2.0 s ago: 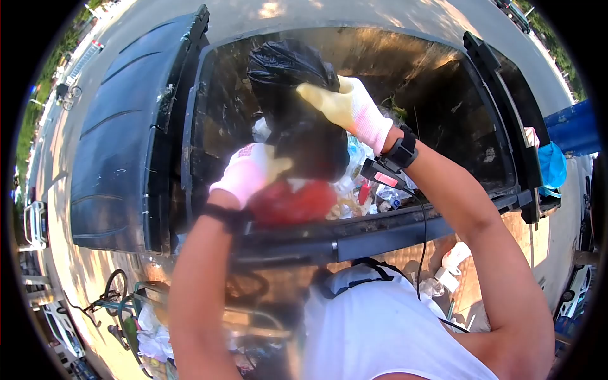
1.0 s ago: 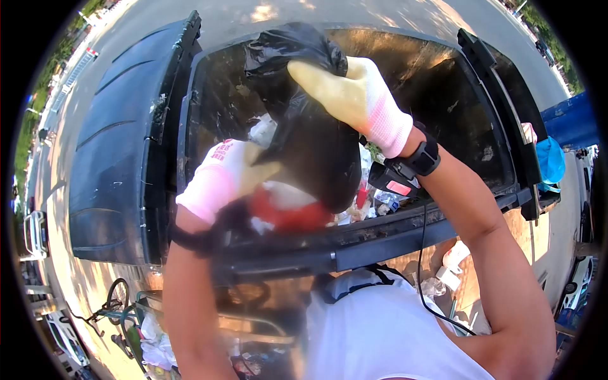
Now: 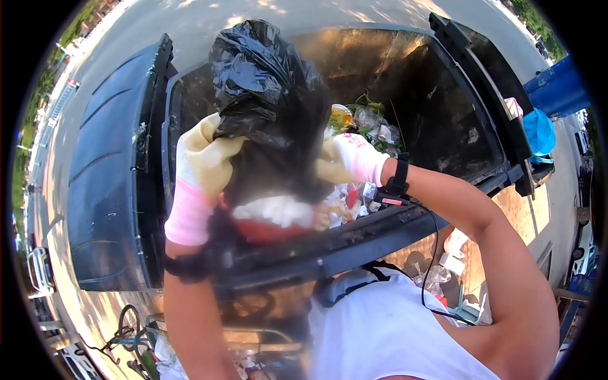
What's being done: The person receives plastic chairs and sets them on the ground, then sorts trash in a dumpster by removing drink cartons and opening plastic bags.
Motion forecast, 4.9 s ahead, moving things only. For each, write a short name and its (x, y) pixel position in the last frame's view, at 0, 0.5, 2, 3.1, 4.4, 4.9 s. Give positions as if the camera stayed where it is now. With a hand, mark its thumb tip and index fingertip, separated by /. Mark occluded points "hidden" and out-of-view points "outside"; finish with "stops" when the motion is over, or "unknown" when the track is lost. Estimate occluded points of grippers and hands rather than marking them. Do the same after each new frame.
black plastic bag: (269, 109) (239, 119) (195, 114) (186, 219) (181, 230) (175, 235)
red plastic bag: (271, 223) (266, 216) (269, 178) (269, 178) (241, 214) (253, 200)
left hand: (232, 138)/(243, 123) (201, 142)/(206, 130) (128, 145)/(142, 127) (162, 260)/(151, 241) (150, 276)/(142, 272) (138, 294)/(141, 310)
right hand: (312, 168)/(317, 163) (304, 176)/(298, 165) (297, 67)/(294, 70) (291, 143)/(279, 145) (235, 204)/(244, 201) (247, 187)/(256, 185)

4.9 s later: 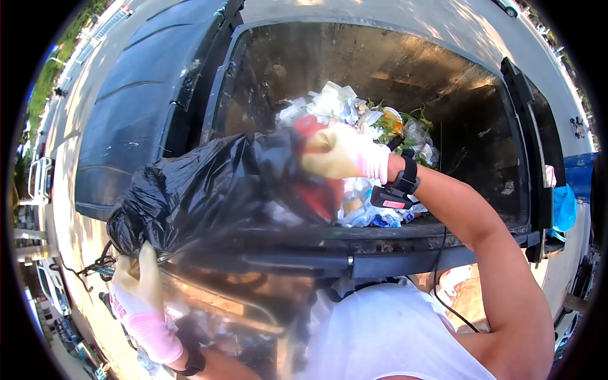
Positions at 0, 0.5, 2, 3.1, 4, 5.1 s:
black plastic bag: (209, 190) (182, 201) (182, 201) (182, 201) (202, 232) (201, 246)
red plastic bag: (315, 180) (318, 189) (299, 199) (305, 182) (284, 195) (256, 191)
left hand: (145, 244)/(141, 261) (113, 231)/(120, 248) (238, 217)/(248, 204) (278, 196)/(269, 161) (242, 221)/(240, 196) (208, 198)/(218, 192)
right hand: (308, 164)/(316, 164) (310, 163)/(319, 163) (331, 181)/(322, 177) (336, 176)/(331, 164) (348, 190)/(328, 180) (299, 171)/(307, 180)

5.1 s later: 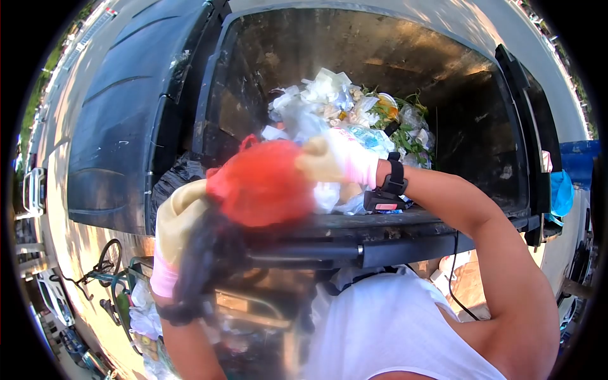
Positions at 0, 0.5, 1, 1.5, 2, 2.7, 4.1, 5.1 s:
black plastic bag: (204, 247) (243, 216) (252, 217) (212, 211) (166, 183) (108, 252) (164, 194) (172, 190)
red plastic bag: (261, 182) (276, 152) (274, 163) (249, 156) (251, 94) (187, 153) (268, 106) (286, 138)
left hand: (208, 193)/(219, 186) (227, 173)/(227, 124) (236, 174)/(245, 158) (181, 169)/(189, 153) (157, 115)/(170, 104) (112, 180)/(121, 167) (126, 144)/(131, 138) (133, 153)/(139, 145)
right hand: (303, 158)/(311, 168) (308, 140)/(304, 147) (307, 168)/(305, 161) (298, 133)/(305, 138) (315, 46)/(313, 53) (283, 165)/(271, 151) (354, 49)/(346, 36) (370, 82)/(368, 73)

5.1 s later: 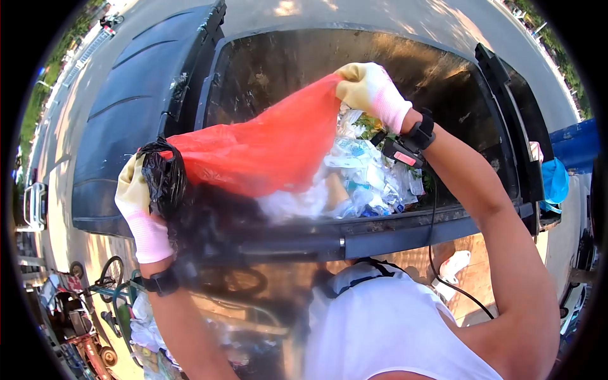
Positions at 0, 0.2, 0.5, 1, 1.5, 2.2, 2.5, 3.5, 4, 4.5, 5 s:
black plastic bag: (173, 190) (157, 191) (149, 197) (146, 203) (144, 223) (208, 313) (214, 295) (264, 373) outside outside outside
red plastic bag: (266, 142) (253, 129) (253, 118) (249, 105) (231, 143) (223, 249) (218, 235) (235, 241) outside outside outside
left hand: (141, 156)/(146, 150) (131, 178)/(139, 164) (137, 187)/(140, 170) (131, 193)/(133, 180) (126, 220)/(128, 210) (181, 296)/(184, 287) (189, 300)/(194, 290) (235, 311)/(227, 297) outside outside outside
right hand: (336, 90)/(335, 83) (336, 77)/(334, 74) (329, 50)/(329, 51) (330, 33)/(322, 32) (295, 54)/(281, 47) (301, 291)/(299, 286) (293, 270)/(292, 262) (299, 335)/(274, 331) (316, 274)/(291, 255) (311, 263)/(288, 244) (312, 257)/(290, 237)

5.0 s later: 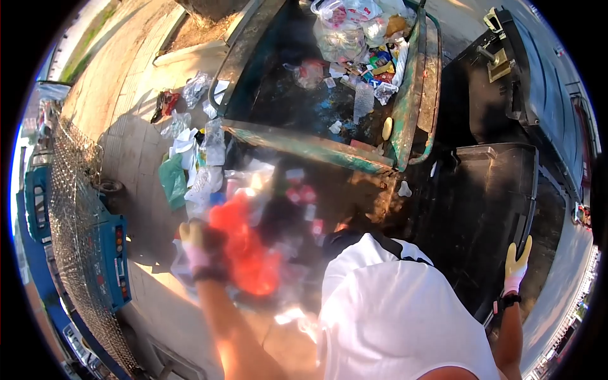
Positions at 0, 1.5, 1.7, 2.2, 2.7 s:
left hand: (198, 220)/(196, 220) (543, 180)/(547, 173) stops
right hand: (515, 245)/(529, 236) (474, 249)/(481, 239) (467, 289)/(469, 286) (481, 214)/(487, 203) (466, 266)/(467, 261)

